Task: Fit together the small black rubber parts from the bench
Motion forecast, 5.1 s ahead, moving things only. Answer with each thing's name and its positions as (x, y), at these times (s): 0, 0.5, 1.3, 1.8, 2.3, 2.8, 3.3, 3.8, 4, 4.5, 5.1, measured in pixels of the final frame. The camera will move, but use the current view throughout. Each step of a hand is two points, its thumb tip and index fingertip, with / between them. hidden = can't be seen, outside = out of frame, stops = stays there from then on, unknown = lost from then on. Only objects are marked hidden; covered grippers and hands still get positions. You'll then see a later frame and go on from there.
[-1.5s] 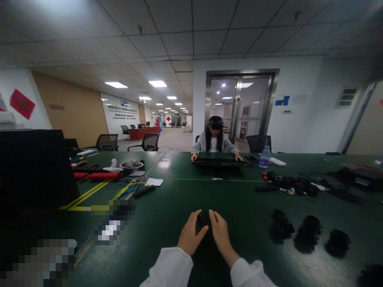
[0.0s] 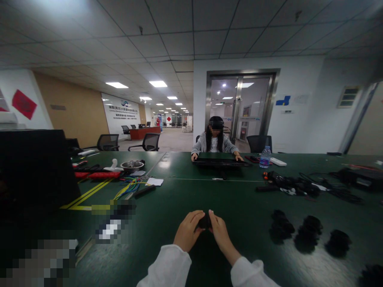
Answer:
left hand: (200, 227)/(205, 214) (203, 229)/(204, 214) (202, 221)/(202, 215) (196, 216)/(199, 214) (197, 229)/(199, 208) (196, 228)/(202, 209) (200, 227)/(200, 209) (201, 225)/(199, 208) (201, 224)/(198, 208) (200, 221)/(197, 209) (196, 217)/(196, 209)
right hand: (210, 211)/(205, 221) (210, 212)/(206, 223) (207, 214)/(203, 222) (205, 214)/(204, 223) (209, 211)/(205, 219) (208, 210)/(206, 218) (209, 211)/(206, 219) (209, 212)/(205, 219) (208, 212)/(205, 219) (206, 213)/(204, 222) (203, 218)/(201, 226)

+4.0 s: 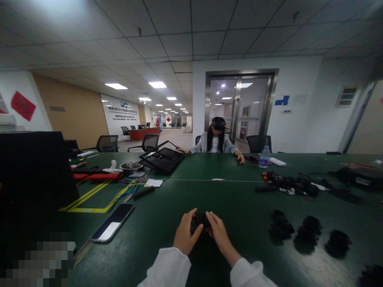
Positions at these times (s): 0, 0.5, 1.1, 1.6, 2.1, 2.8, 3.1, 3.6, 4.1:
left hand: (200, 225)/(196, 209) (198, 222)/(196, 210) (195, 218)/(195, 210) (192, 217)/(195, 211) (197, 222)/(201, 213) (198, 221)/(200, 215) (198, 222)/(200, 215) (202, 227)/(201, 215) (202, 228)/(203, 219)
right hand: (207, 213)/(204, 220) (205, 214)/(203, 223) (202, 219)/(200, 227) (202, 218)/(201, 227) (206, 213)/(204, 222) (206, 213)/(204, 222) (207, 212)/(205, 222) (209, 212)/(206, 221) (210, 211)/(207, 219)

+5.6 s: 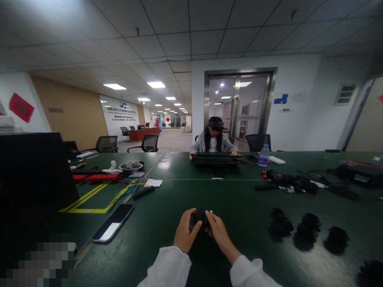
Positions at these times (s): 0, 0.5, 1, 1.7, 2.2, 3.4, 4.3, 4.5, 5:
left hand: (199, 221)/(197, 210) (197, 219)/(198, 215) (196, 217)/(198, 217) (197, 219)/(199, 218) (202, 225)/(200, 217) (201, 223)/(198, 213) (195, 216)/(197, 216) (194, 215)/(197, 220) (190, 213)/(195, 221)

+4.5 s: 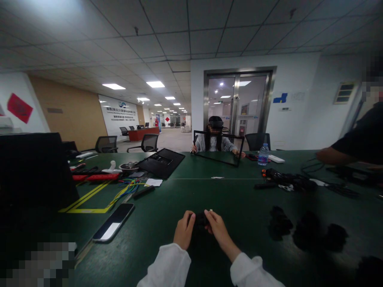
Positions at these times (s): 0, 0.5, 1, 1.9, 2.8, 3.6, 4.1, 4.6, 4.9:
black rubber ring cap: (196, 219) (193, 219) (193, 218) (184, 215) (183, 209) (194, 211) (199, 215) (252, 199) (266, 207)
black threaded connector body: (202, 218) (203, 217) (206, 210) (214, 205) (213, 208) (202, 211) (204, 215) (255, 198) (268, 205)
left hand: (194, 214)/(197, 219) (191, 212)/(196, 220) (189, 211)/(195, 215) (186, 210)/(188, 209) (186, 211)/(181, 203) (196, 216)/(192, 210) (201, 220)/(197, 216) (195, 216)/(195, 212) (195, 216)/(195, 212)
right hand: (205, 211)/(204, 219) (208, 210)/(206, 216) (211, 209)/(210, 209) (219, 206)/(219, 203) (217, 206)/(217, 204) (206, 216)/(208, 207) (207, 214)/(208, 210) (247, 199)/(250, 193) (264, 207)/(266, 201)

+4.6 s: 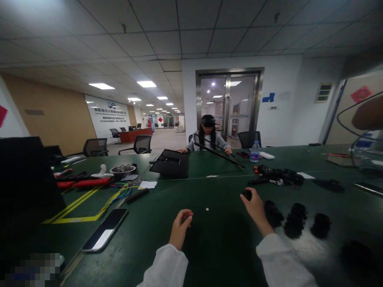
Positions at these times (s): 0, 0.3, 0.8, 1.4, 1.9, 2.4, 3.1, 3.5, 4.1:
black rubber ring cap: (246, 195) (258, 202) (260, 206) stops
black threaded connector body: (248, 195) (260, 200) (261, 203) stops
black rubber ring cap: (276, 219) hidden hidden hidden (232, 182) (195, 215) (196, 217) (195, 219) (192, 215)
black threaded connector body: (278, 216) hidden hidden hidden (236, 183) (199, 216) (201, 218) (199, 218) (198, 215)
right hand: (241, 195)/(244, 190) (257, 202)/(259, 197) (267, 201)/(267, 196) (276, 208)/(273, 205) (234, 188)/(236, 179) (200, 225)/(198, 210) (199, 225)/(197, 214) (201, 218)/(198, 212) (202, 216)/(199, 211)

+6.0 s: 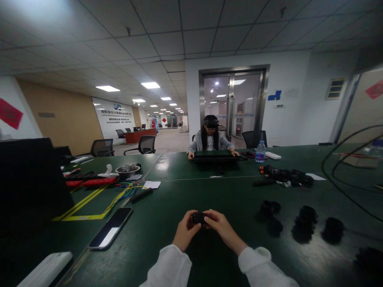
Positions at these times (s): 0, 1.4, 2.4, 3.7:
black rubber ring cap: (196, 218) (196, 217) (196, 218) (187, 218)
black threaded connector body: (201, 218) (202, 218) (202, 218) (212, 210)
left hand: (201, 223)/(198, 213) (199, 218)/(198, 215) (198, 217)/(197, 217) (185, 208)/(190, 217)
right hand: (206, 218)/(203, 213) (207, 218)/(203, 213) (207, 218)/(203, 213) (217, 206)/(213, 206)

